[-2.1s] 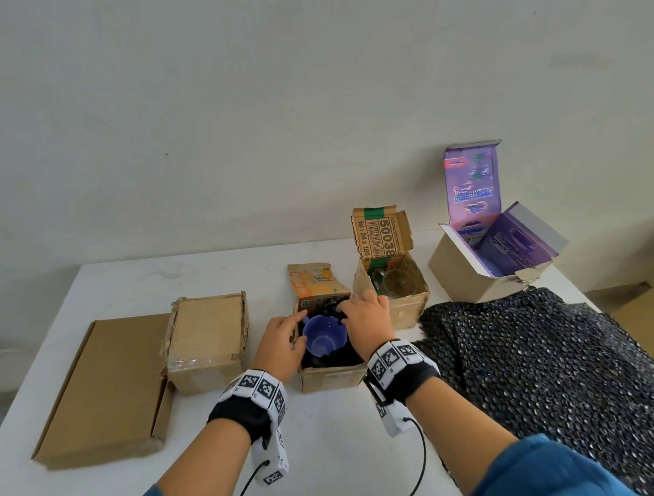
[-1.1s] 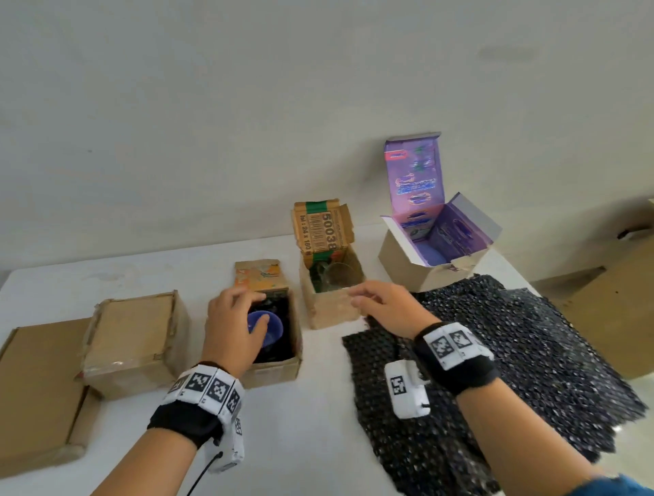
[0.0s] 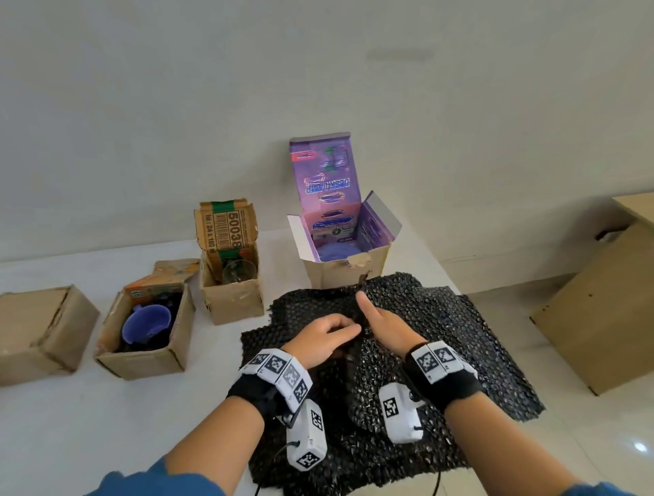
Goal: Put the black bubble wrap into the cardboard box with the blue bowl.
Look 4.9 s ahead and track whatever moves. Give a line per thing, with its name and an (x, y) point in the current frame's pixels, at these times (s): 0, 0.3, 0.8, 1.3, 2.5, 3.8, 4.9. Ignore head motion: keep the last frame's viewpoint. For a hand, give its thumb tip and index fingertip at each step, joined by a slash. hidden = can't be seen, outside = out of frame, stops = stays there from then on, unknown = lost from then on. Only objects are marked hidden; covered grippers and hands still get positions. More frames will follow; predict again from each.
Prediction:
black bubble wrap sheet: (373, 363) (358, 341) (302, 321) (179, 310) (112, 323) (141, 311) (160, 328)
left hand: (358, 325)/(361, 333) (330, 300)/(318, 305) (269, 303)/(283, 299) (140, 303)/(147, 286) (54, 266)/(69, 279) (110, 296)/(92, 266) (135, 345)/(155, 300)
right hand: (355, 296)/(352, 322) (350, 301)/(340, 299) (304, 292)/(303, 284) (195, 285)/(232, 291) (179, 237)/(143, 259) (132, 278)/(147, 269) (144, 343)/(164, 298)

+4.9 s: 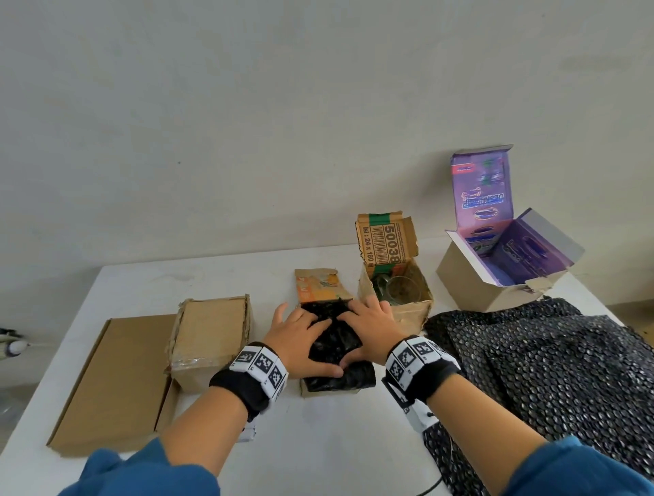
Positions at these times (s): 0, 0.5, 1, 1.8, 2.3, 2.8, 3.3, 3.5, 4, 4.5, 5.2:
black bubble wrap sheet: (334, 345) (336, 345) (333, 342) (330, 338) (333, 340) (330, 344) (314, 334) stops
black bubble wrap sheet: (577, 399) (577, 399) (577, 399) (577, 399) (577, 399) (577, 399) (577, 399) (577, 399) (572, 402) (515, 366) (402, 336)
left hand: (343, 368)/(332, 316) (336, 363)/(330, 319) (335, 366)/(328, 313) (336, 360)/(325, 326) (327, 348)/(318, 341) (327, 345)/(328, 307) (401, 321)/(406, 310) (473, 354)/(469, 348) (499, 383)/(503, 390) (531, 351)/(545, 363) (415, 320)/(395, 316)
right hand: (336, 363)/(338, 314) (346, 366)/(338, 326) (339, 361)/(331, 313) (342, 359)/(338, 335) (351, 353)/(343, 348) (335, 350)/(336, 318) (450, 341)/(444, 330) (527, 368)/(529, 362) (523, 404)/(533, 377) (560, 360)/(550, 351) (433, 342)/(447, 317)

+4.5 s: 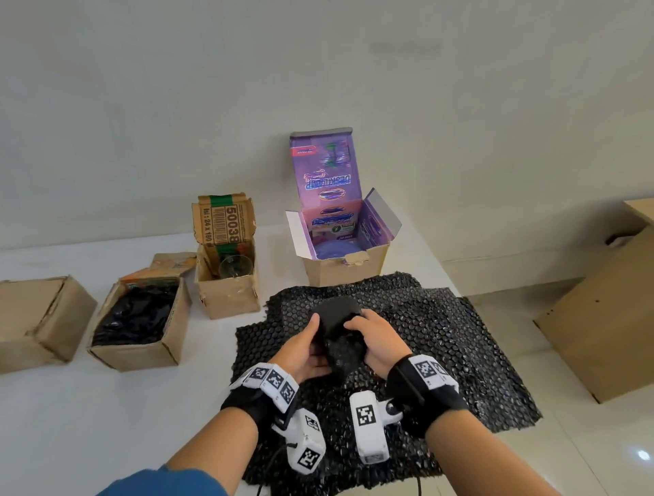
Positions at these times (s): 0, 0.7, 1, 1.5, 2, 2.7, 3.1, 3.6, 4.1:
small cardboard box with orange-lined lid: (141, 325) (141, 325) (141, 325) (141, 325) (141, 325) (141, 325) (141, 325) (133, 319) (116, 318)
black bubble wrap sheet: (340, 335) (213, 308) (153, 306) (154, 311) (155, 314) (149, 312) (142, 311) (131, 310) (93, 326)
left hand: (321, 317)/(338, 328) (194, 290)/(192, 288) (125, 305)/(113, 277) (124, 325)/(130, 293) (132, 327)/(138, 286) (142, 331)/(158, 295) (140, 333)/(156, 283) (114, 253)/(114, 253) (74, 276)/(106, 282)
right hand: (344, 323)/(340, 316) (207, 309)/(233, 287) (156, 296)/(170, 282) (140, 325)/(148, 283) (154, 331)/(167, 291) (153, 326)/(158, 278) (154, 331)/(164, 288) (155, 331)/(164, 287) (180, 261)/(164, 271)

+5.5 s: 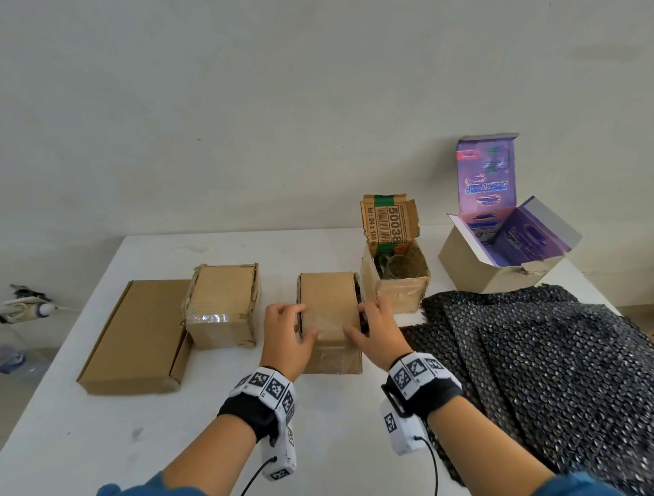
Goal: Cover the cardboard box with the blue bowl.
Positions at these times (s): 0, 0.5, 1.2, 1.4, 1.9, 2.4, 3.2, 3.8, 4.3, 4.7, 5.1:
small cardboard box with orange-lined lid: (329, 321) (327, 317) (322, 285) (322, 280) (322, 276) (322, 274) (321, 271) (322, 272) (321, 294) (315, 296) (314, 295)
left hand: (317, 327)/(305, 304) (315, 323)/(307, 302) (300, 254)/(303, 255) (299, 249)/(304, 249) (323, 262)/(307, 246) (321, 261)/(306, 246) (321, 254)/(306, 243) (322, 256)/(306, 244) (325, 303)/(306, 277) (312, 328)/(300, 314) (338, 313)/(333, 302)
right hand: (345, 324)/(357, 306) (343, 322)/(361, 301) (341, 278)/(349, 285) (327, 292)/(333, 303) (326, 290)/(327, 302) (324, 292)/(329, 302) (322, 283)/(344, 285) (317, 291)/(343, 261) (325, 312)/(348, 268) (335, 328)/(345, 304) (385, 319)/(384, 308)

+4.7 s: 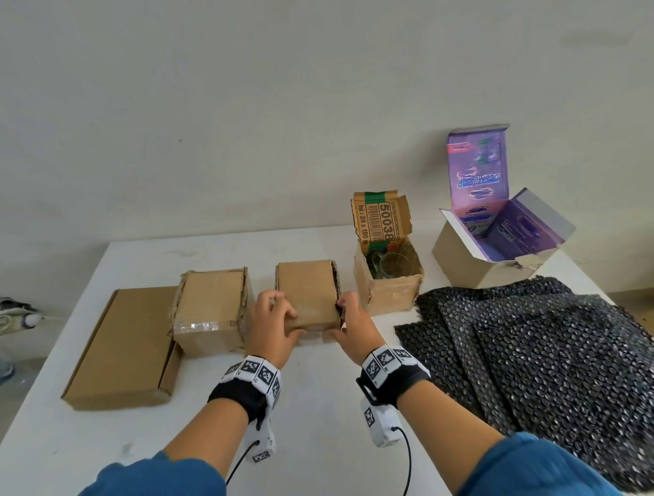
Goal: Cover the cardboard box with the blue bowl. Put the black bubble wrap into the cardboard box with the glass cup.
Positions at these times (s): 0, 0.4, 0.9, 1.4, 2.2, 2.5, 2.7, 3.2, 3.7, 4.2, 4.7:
black bubble wrap sheet: (567, 378) (567, 378) (567, 378) (554, 377) (563, 368) (565, 371) (564, 359) (529, 309) (443, 284) (395, 256) (377, 256)
left hand: (305, 333)/(292, 319) (330, 316)/(325, 305) (512, 350)/(493, 337) (516, 349)/(506, 359) (552, 349)/(532, 345) (573, 361)/(537, 350) (573, 350)/(558, 352) (542, 305)/(535, 293) (438, 281)/(418, 259) (377, 265)/(362, 247) (364, 258)/(365, 249)
right hand: (329, 331)/(338, 307) (379, 321)/(378, 309) (571, 357)/(572, 348) (567, 358)/(564, 348) (595, 339)/(592, 330) (599, 349)/(606, 340) (594, 346)/(602, 314) (545, 324)/(525, 287) (447, 275)/(458, 263) (407, 241)/(411, 226) (373, 239)/(370, 245)

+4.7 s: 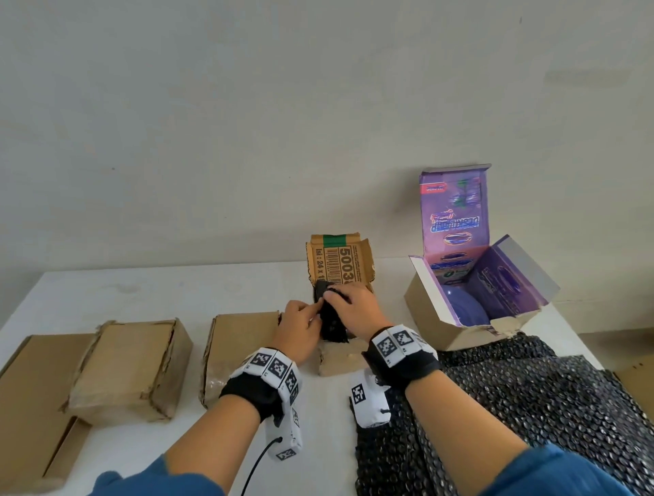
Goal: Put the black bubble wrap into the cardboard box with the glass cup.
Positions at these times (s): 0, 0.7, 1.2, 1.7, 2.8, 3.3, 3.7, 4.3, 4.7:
black bubble wrap sheet: (332, 310) (334, 315) (331, 316) (352, 319) (330, 317) (330, 317) (330, 317) (330, 317) hidden
black bubble wrap sheet: (536, 424) (536, 424) (536, 424) (536, 424) (518, 444) (540, 437) (536, 418) (409, 351) (349, 303)
left hand: (317, 312)/(322, 299) (319, 317)/(322, 300) (318, 316)/(321, 298) (364, 323)/(367, 309) (534, 414)/(540, 426) (567, 443)/(525, 420) (549, 410)/(550, 410) (424, 348)/(417, 339) (351, 293)/(349, 283)
right hand: (327, 292)/(325, 297) (331, 310)/(325, 304) (338, 319)/(325, 313) (434, 317)/(416, 314) (528, 458)/(518, 430) (575, 438)/(584, 417) (587, 417)/(592, 395) (438, 351)/(438, 339) (375, 330)/(376, 302)

